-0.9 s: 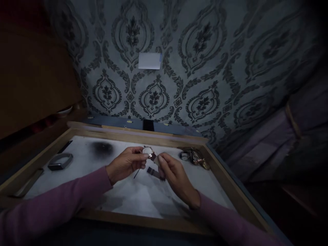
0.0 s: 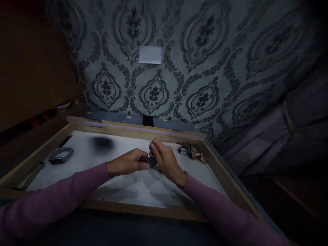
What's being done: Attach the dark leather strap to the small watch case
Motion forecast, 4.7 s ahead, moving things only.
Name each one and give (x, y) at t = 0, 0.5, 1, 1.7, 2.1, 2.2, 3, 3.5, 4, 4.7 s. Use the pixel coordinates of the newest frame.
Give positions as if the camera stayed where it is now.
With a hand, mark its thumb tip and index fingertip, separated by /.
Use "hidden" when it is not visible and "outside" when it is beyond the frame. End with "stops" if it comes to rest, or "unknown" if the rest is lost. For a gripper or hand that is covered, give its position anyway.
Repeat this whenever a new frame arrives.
small round metal watch case: (151, 160) (152, 160) (152, 160) (154, 164) (154, 167) (154, 167) (149, 151) (144, 148) (146, 150) (144, 153)
long dark leather strap: (143, 159) (140, 158) (144, 158) (123, 176) (122, 178) (122, 178) (135, 177) (154, 173) (156, 154) (154, 158)
left hand: (153, 168)/(150, 170) (149, 162)/(144, 166) (151, 160)/(149, 168) (153, 165)/(150, 170) (154, 164)/(150, 175) (154, 166)/(150, 174) (150, 155)/(149, 154) (148, 153)/(149, 150) (146, 156)/(153, 145) (150, 154)/(148, 153)
right hand: (150, 144)/(152, 152) (154, 146)/(153, 152) (151, 149)/(152, 156) (150, 153)/(153, 160) (149, 155)/(153, 162) (149, 155)/(154, 162) (155, 143)/(156, 152) (146, 149)/(148, 158) (157, 145)/(160, 154) (152, 152)/(156, 161)

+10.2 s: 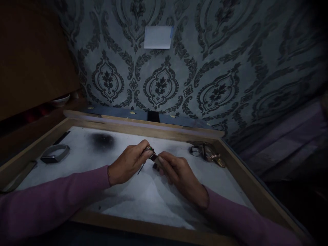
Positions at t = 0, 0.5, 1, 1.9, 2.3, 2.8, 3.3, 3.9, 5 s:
small round metal watch case: (149, 150) (148, 153) (147, 155) (149, 153) (148, 154) (150, 155) (147, 156) (142, 153) (143, 156)
long dark leather strap: (156, 160) (157, 163) (157, 163) (158, 164) (157, 165) (158, 165) (158, 166) (160, 166) (157, 163)
left hand: (151, 152)/(147, 158) (153, 156)/(149, 161) (156, 153)/(150, 161) (152, 156)/(148, 160) (155, 156)/(150, 163) (154, 157)/(150, 162) (158, 160)/(153, 164) (152, 160)/(151, 163) (156, 164)/(151, 162)
right hand: (158, 158)/(160, 171) (158, 160)/(164, 173) (158, 161)/(164, 173) (156, 158)/(165, 174) (158, 162)/(162, 174) (156, 159)/(164, 175) (156, 163)/(163, 174) (157, 152)/(151, 147) (156, 162)/(162, 177)

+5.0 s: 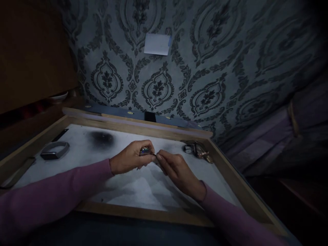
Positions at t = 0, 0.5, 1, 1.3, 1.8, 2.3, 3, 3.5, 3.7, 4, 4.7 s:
small round metal watch case: (145, 151) (147, 156) (147, 158) (147, 159) (147, 157) (147, 157) (149, 160) (148, 158) (148, 157) (148, 160) (148, 161)
long dark leather strap: (157, 158) (157, 162) (157, 164) (157, 164) (158, 163) (157, 161) (159, 167) (159, 164) (159, 164) (159, 167) (159, 167)
left hand: (156, 158)/(152, 157) (154, 165)/(148, 163) (154, 167)/(148, 166) (152, 168)/(148, 166) (160, 166)/(153, 165) (158, 167)/(152, 165) (158, 170)/(152, 168) (159, 167)/(153, 166) (158, 167)/(152, 166) (159, 171)/(151, 168) (160, 169)/(153, 169)
right hand: (157, 156)/(162, 170) (158, 158)/(163, 171) (158, 159)/(166, 172) (157, 160)/(165, 173) (158, 162)/(163, 173) (158, 160)/(164, 173) (158, 165)/(166, 176) (160, 162)/(167, 174) (159, 162)/(168, 174) (160, 165)/(164, 176) (162, 167)/(164, 176)

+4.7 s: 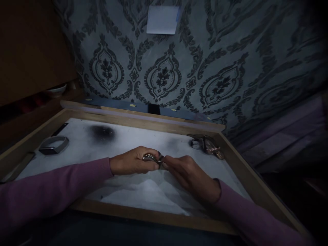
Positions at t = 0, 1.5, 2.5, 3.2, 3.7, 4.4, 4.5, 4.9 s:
small round metal watch case: (150, 158) (148, 150) stops
long dark leather strap: (162, 164) (162, 157) (161, 157) (160, 158) stops
left hand: (163, 168)/(155, 167) (161, 158)/(151, 157) (160, 158)/(151, 159) (160, 160)/(150, 160) (159, 165)/(151, 163) (161, 162)/(150, 160) stops
right hand: (165, 164)/(168, 174) (164, 152)/(158, 156) (166, 155)/(158, 158) (166, 159)/(157, 156) (163, 160)/(156, 162) (164, 159)/(158, 163) stops

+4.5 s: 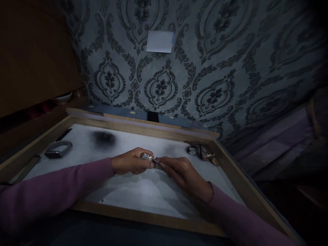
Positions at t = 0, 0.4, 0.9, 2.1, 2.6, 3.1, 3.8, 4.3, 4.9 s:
left hand: (158, 166)/(149, 164) (157, 166)/(149, 164) (158, 166)/(149, 166) (159, 166)/(150, 165) (159, 165)/(151, 165) (160, 166)/(151, 166) (159, 167)/(152, 171) stops
right hand: (161, 164)/(155, 167) (161, 163)/(156, 168) (161, 164)/(156, 169) (162, 163)/(156, 168) (162, 163)/(156, 167) (162, 163)/(155, 167) (159, 167)/(161, 175) (157, 165)/(156, 171) (157, 167)/(160, 181)

